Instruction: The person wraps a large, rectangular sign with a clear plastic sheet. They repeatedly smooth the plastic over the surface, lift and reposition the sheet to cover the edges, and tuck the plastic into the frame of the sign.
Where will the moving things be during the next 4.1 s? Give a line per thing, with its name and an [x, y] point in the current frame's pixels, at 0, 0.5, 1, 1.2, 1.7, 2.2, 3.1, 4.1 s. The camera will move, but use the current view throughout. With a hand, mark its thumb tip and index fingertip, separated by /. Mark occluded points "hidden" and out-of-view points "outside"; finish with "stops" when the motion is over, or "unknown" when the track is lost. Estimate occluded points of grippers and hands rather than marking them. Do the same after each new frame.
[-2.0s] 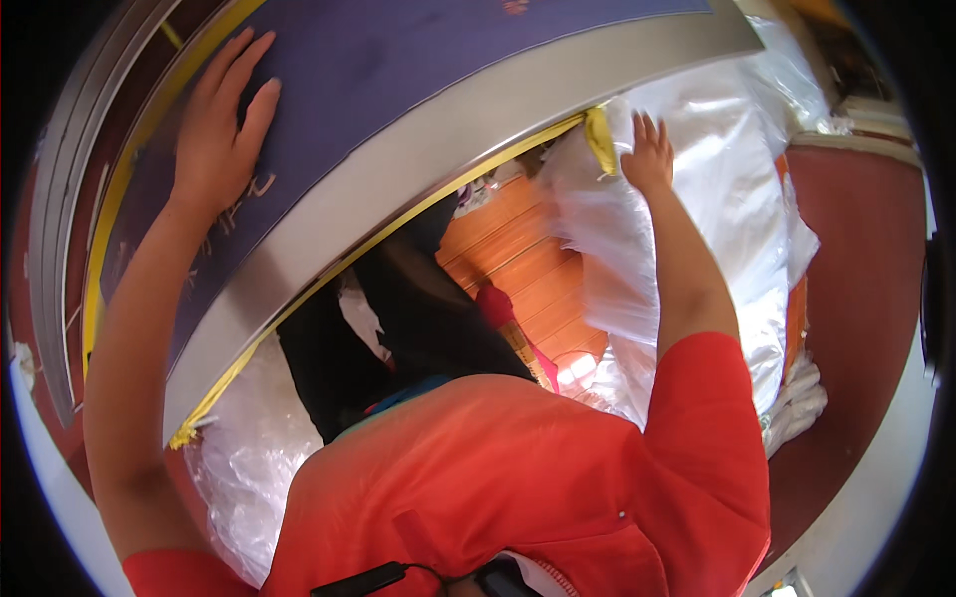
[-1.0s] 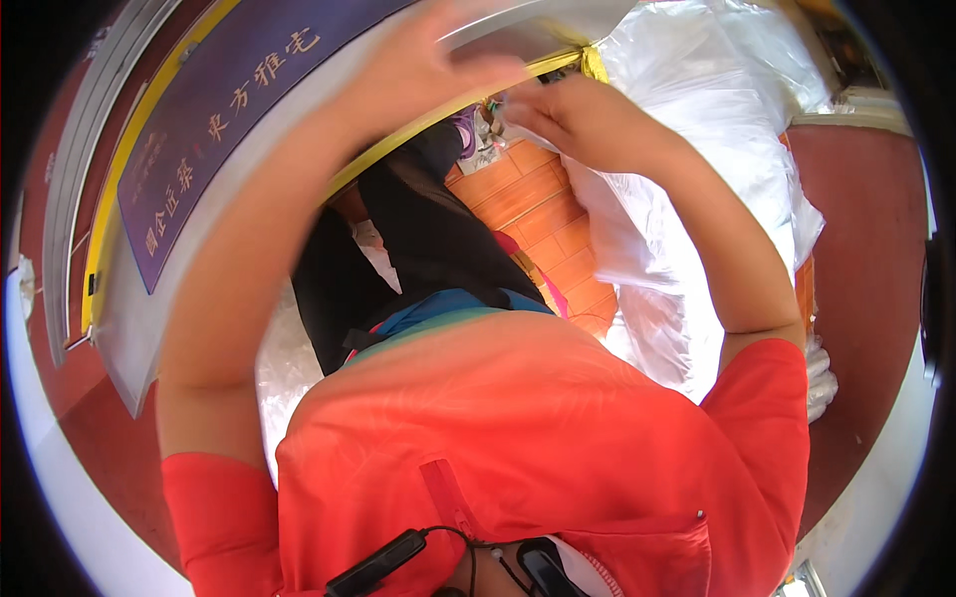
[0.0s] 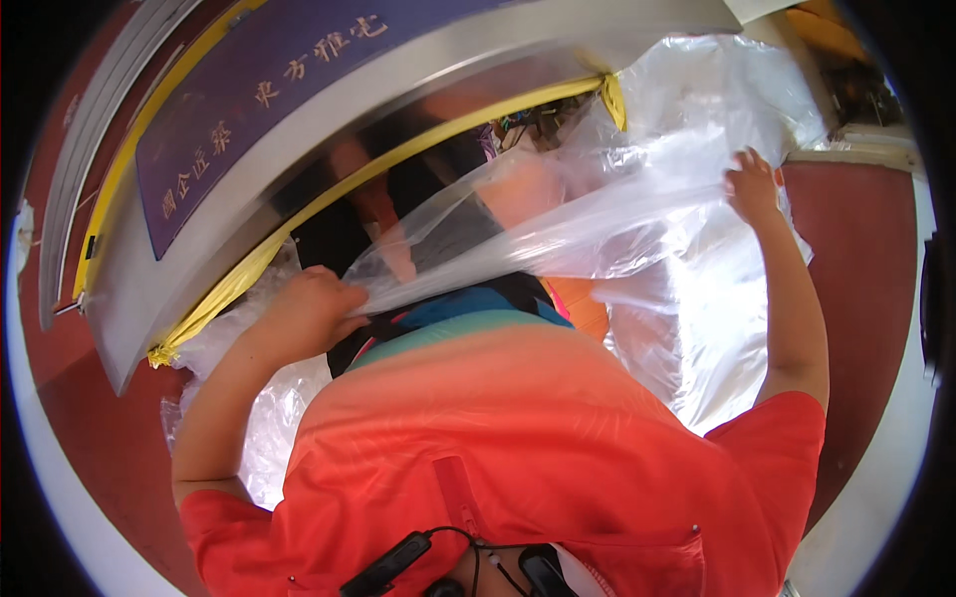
clear plastic sheet: [553, 231] [465, 108] [398, 154] [415, 167] [446, 168] [409, 120] [247, 172] [260, 207]
left hand: [362, 324]/[346, 311] [201, 276]/[200, 249] [108, 276]/[113, 265] [139, 280]/[136, 281] [127, 283]/[128, 283] [64, 318]/[66, 304] [53, 306]/[64, 286] [131, 260]/[113, 250]
right hand: [735, 187]/[733, 180] outside outside outside outside outside outside outside

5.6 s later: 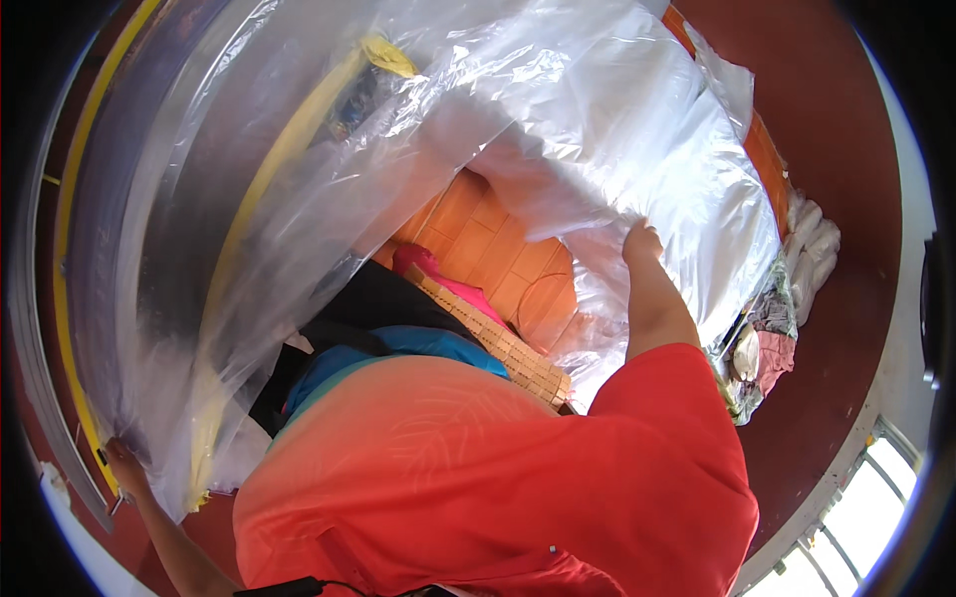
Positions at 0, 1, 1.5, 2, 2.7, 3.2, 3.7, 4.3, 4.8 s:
clear plastic sheet: [246, 201] [124, 379] hidden hidden hidden hidden hidden hidden hidden
clear plastic sheet: [612, 164] [137, 386] [182, 439] [175, 448] [166, 413] [165, 419] [86, 419] [207, 305] [198, 305]
left hand: [116, 443]/[112, 440] [221, 461]/[204, 429] [171, 521]/[177, 523] [166, 520]/[170, 523] [126, 467]/[132, 471] [118, 470]/[121, 465] [160, 500]/[164, 503] [163, 511]/[168, 514] [170, 539]/[168, 532]

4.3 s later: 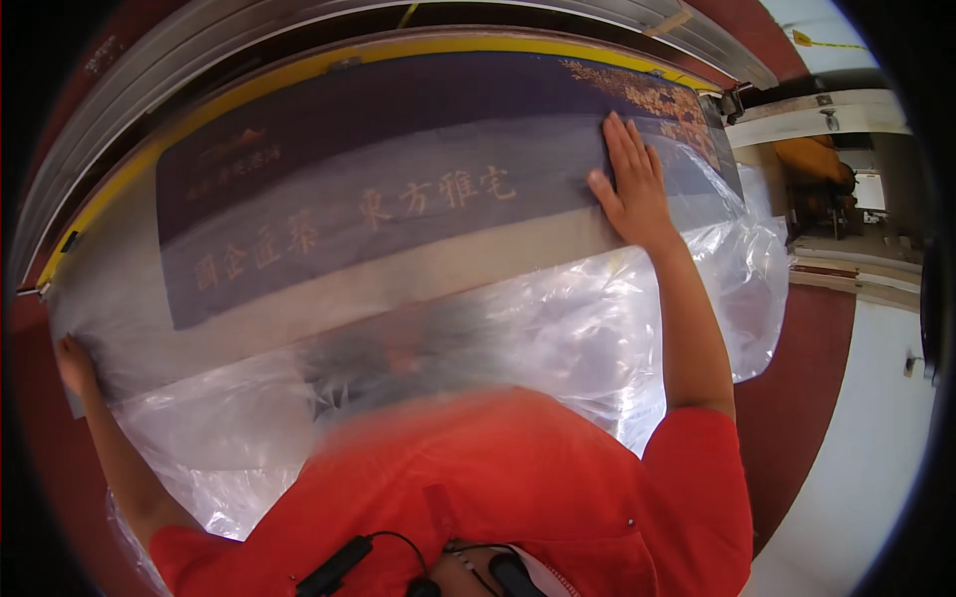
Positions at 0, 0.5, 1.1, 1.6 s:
left hand: [68, 334]/[68, 340] [55, 371]/[55, 359] [63, 362]/[69, 363] [58, 404]/[59, 395]
right hand: [594, 173]/[615, 125] [616, 128]/[618, 118] [603, 165]/[615, 143] [615, 125]/[625, 121]

